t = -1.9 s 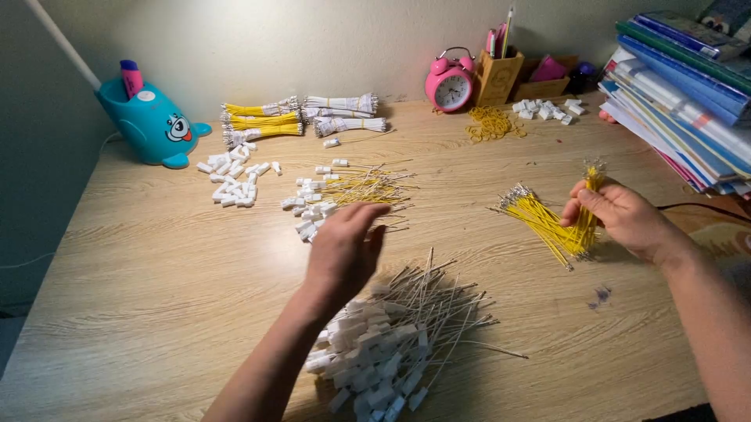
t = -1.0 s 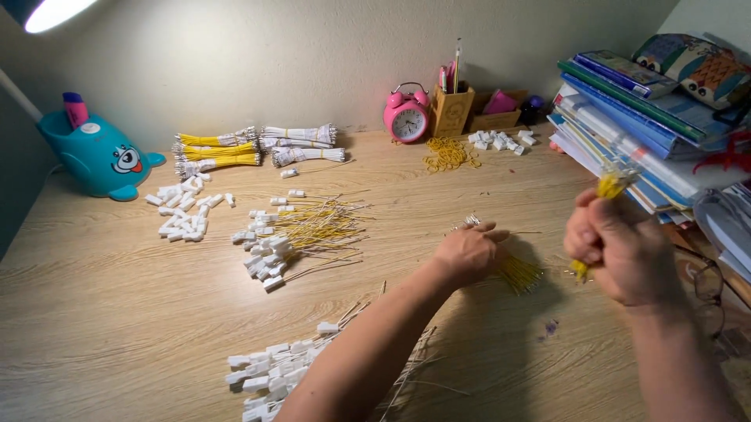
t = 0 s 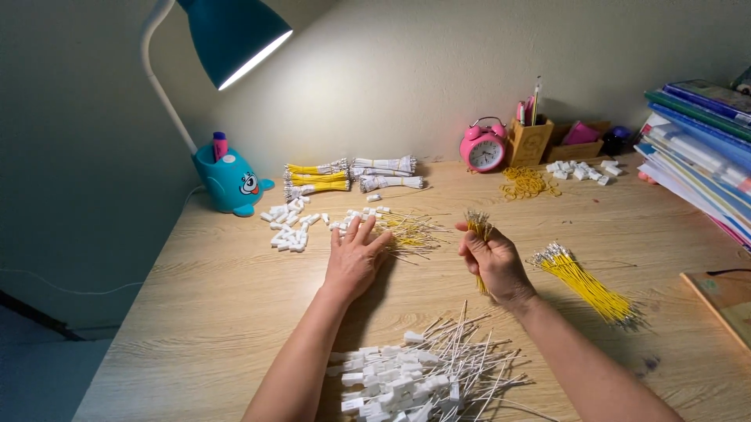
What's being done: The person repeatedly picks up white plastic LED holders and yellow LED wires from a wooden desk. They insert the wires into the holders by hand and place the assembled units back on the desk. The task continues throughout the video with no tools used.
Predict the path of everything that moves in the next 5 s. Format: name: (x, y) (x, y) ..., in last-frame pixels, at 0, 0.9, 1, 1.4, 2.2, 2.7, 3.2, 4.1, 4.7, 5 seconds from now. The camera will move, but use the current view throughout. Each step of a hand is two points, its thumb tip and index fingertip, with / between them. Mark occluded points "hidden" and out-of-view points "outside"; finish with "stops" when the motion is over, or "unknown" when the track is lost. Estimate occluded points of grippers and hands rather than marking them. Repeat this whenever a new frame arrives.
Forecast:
small bunch of yellow wires: (479, 240) (432, 250) (437, 248) (448, 241) (437, 257) (433, 257) (440, 253) (434, 265) stops
white LED holder with wire: (413, 336) (413, 336) (413, 336) (412, 338) (403, 267) (402, 274) (397, 270) (392, 269) (399, 274) (403, 274)
left hand: (386, 256)/(390, 237) (396, 257)/(389, 243) (400, 266)/(396, 250) (411, 345)/(415, 332) (407, 266)/(403, 254) (404, 269)/(402, 262) (390, 266)/(391, 258) (385, 253)/(393, 262) (392, 256)/(399, 268) (398, 259)/(401, 270)
right hand: (469, 229)/(458, 224) (421, 257)/(424, 261) (424, 255)/(429, 261) (435, 245)/(439, 247) (419, 268)/(421, 264) (417, 272)/(421, 272) (424, 267)/(426, 265) (422, 275)/(432, 277) stops

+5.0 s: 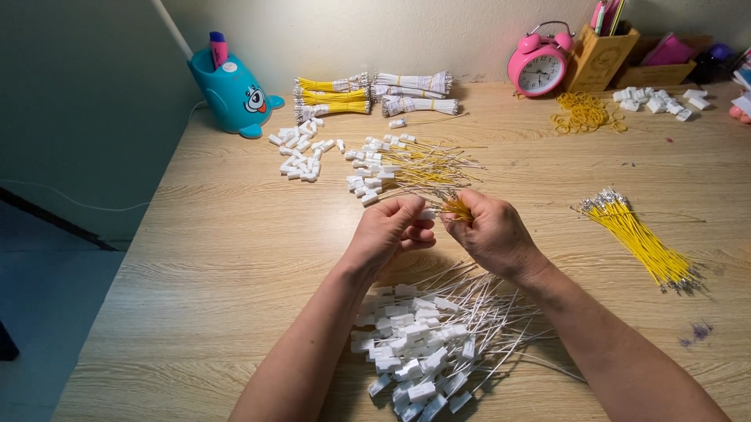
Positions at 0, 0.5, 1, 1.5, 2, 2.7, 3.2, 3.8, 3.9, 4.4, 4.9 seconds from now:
small bunch of yellow wires: (458, 209) (476, 195) (499, 172) (491, 179) (486, 181) (479, 191) (480, 191) (467, 205) (467, 205) (468, 205) (463, 210)
white LED holder with wire: (427, 213) (404, 199) (369, 199) stops
white LED holder with wire: (405, 290) (405, 290) (405, 290) (404, 280) (396, 275) (380, 203) (406, 199) (419, 211) (419, 211) (419, 212) (429, 215)
left hand: (423, 196)/(425, 209) (400, 184)/(401, 195) (406, 268)/(413, 247) (404, 283)/(406, 266) (394, 292)/(395, 267) (379, 210)/(382, 196) (401, 196)/(407, 192) (413, 209)/(418, 199) (413, 210)/(419, 200) (413, 211)/(420, 201) (423, 216)/(426, 205)
right hand: (448, 219)/(460, 223) (455, 197)/(462, 210) (483, 173)/(487, 191) (474, 177)/(479, 193) (469, 184)/(471, 196) (450, 203)/(455, 199) (452, 199)/(457, 204) (461, 215)/(460, 214) (459, 216)/(460, 217) (455, 215)/(465, 220) (449, 219)/(459, 222)

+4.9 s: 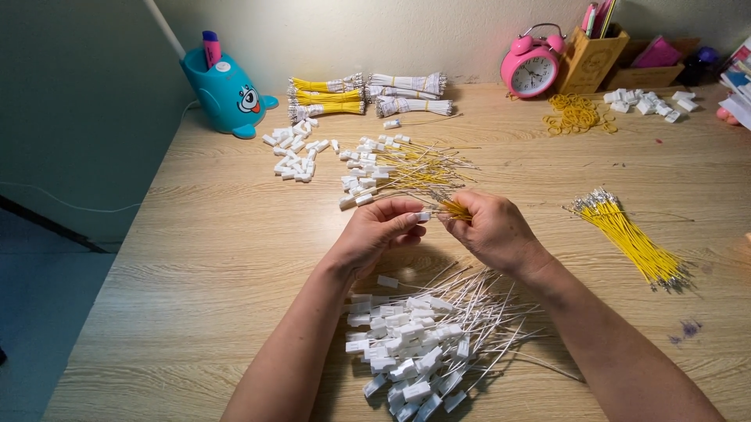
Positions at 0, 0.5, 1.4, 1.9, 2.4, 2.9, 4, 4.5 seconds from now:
small bunch of yellow wires: (456, 210) (451, 211) (506, 168) (487, 199) (472, 204) (458, 203) stops
white LED holder with wire: (422, 216) (427, 216) (392, 225) (372, 230) stops
white LED holder with wire: (387, 281) (387, 281) (387, 281) (391, 278) (402, 218) (415, 215) stops
left hand: (416, 216)/(420, 206) (419, 217)/(422, 207) (366, 193)/(365, 175) (387, 289)/(390, 270) (404, 211)/(406, 203) (419, 207)/(421, 206) (401, 193)/(411, 204) (405, 195)/(414, 205)
right hand: (443, 219)/(453, 222) (443, 223)/(455, 225) (492, 168)/(497, 193) (464, 181)/(468, 198) (449, 195)/(451, 214) (435, 200)/(442, 223) (441, 211)/(446, 214) (437, 212)/(452, 224)

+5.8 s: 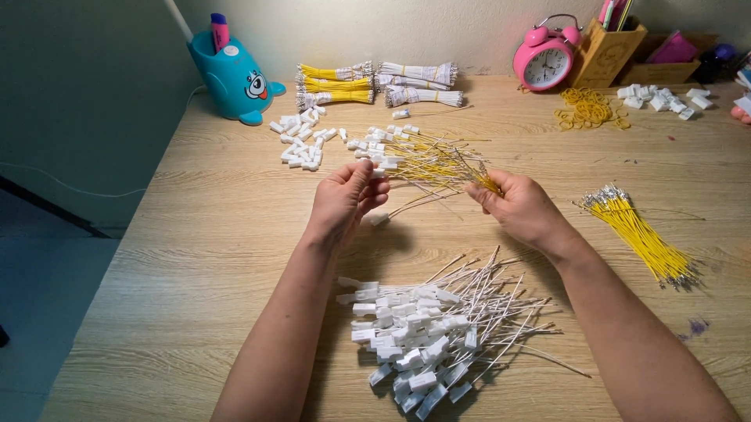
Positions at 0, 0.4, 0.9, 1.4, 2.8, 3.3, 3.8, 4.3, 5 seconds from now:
small bunch of yellow wires: (489, 185) (498, 172) (489, 179) (498, 184) (523, 173) (504, 177) (478, 192) (491, 184) (465, 184)
white LED holder with wire: (378, 173) (377, 209) stops
white LED holder with wire: (367, 286) (367, 286) (367, 286) (369, 267) (400, 164) (412, 174) (426, 196) (415, 194) (417, 190)
left hand: (371, 160)/(377, 167) (385, 170)/(371, 159) (360, 287)/(363, 275) (375, 266)/(382, 259) (397, 158)/(403, 147) (416, 171)/(419, 162) (428, 191)/(433, 186) (418, 185)/(413, 180) (410, 186)/(414, 172)
right hand: (471, 186)/(481, 206) (478, 169)/(490, 192) (473, 177)/(478, 193) (480, 169)/(473, 178) (508, 161)/(498, 162) (480, 172)/(470, 190) (453, 195)/(450, 211) (464, 185)/(465, 194) (448, 188)/(462, 200)

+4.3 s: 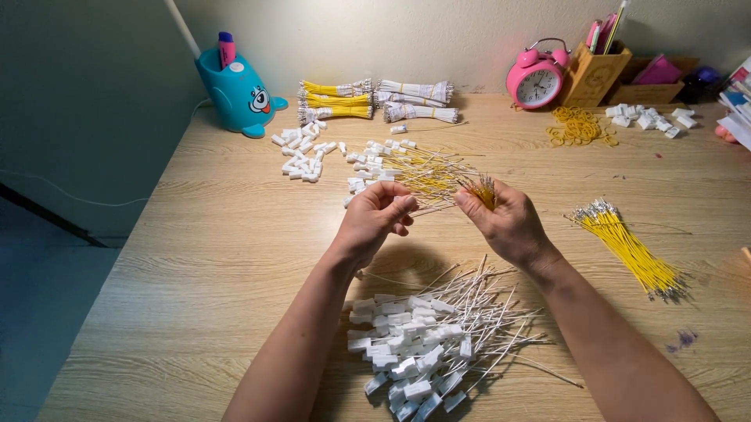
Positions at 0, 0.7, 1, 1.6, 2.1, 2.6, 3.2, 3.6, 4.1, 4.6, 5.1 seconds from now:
small bunch of yellow wires: (485, 197) (460, 197) (467, 198) (464, 200) (461, 201) (460, 203) (455, 208) (456, 209) (544, 174) (505, 194) (499, 190)
white LED holder with wire: (412, 206) (414, 202) (418, 205) (415, 209) (418, 210) (419, 211) (423, 213) (426, 211) (371, 189) (376, 213) hidden
white LED holder with wire: (359, 273) (359, 273) (359, 273) (359, 273) (359, 273) (359, 273) (359, 273) (359, 273) (359, 273) (360, 269) (399, 187)
left hand: (415, 197)/(410, 192) (407, 198)/(411, 185) (411, 203)/(409, 188) (406, 202)/(409, 189) (408, 203)/(411, 190) (410, 204)/(413, 191) (415, 205)/(418, 193) (418, 204)/(419, 190) (376, 183)/(371, 164) (355, 268)/(357, 260) (396, 183)/(401, 177)
right hand: (459, 197)/(460, 206) (444, 200)/(457, 213) (447, 200)/(462, 209) (445, 205)/(460, 218) (439, 211)/(456, 218) (441, 213)/(453, 217) (440, 218)/(443, 213) (433, 216)/(438, 207) (523, 159)/(512, 171) (476, 181)/(480, 197) (460, 192)/(465, 196)

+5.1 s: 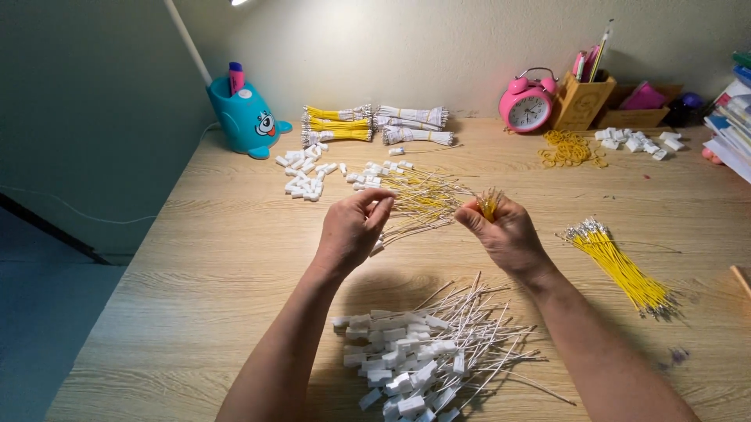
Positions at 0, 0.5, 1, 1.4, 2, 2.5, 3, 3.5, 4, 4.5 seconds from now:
small bunch of yellow wires: (489, 209) (470, 221) (473, 226) (481, 223) (465, 222) (466, 223) (461, 227) (458, 228) (455, 231) (514, 197)
white LED holder with wire: (385, 204) (429, 224) (419, 220) (413, 217) (419, 226) (421, 229) (424, 230) (424, 232) (430, 235) (382, 195)
left hand: (392, 201)/(397, 196) (427, 223)/(430, 216) (419, 217)/(424, 220) (418, 221)/(414, 210) (411, 221)/(419, 217) (412, 223)/(420, 219) (416, 225)/(422, 220) (416, 227)/(423, 220) (423, 231)/(428, 224) (374, 197)/(374, 190)
right hand: (453, 210)/(458, 213) (440, 229)/(443, 230) (448, 210)/(443, 224) (449, 222)/(449, 222) (447, 227)/(457, 236) (447, 231)/(455, 241) (443, 234)/(458, 244) (442, 237)/(452, 247) (440, 234)/(449, 245) (486, 186)/(485, 205)

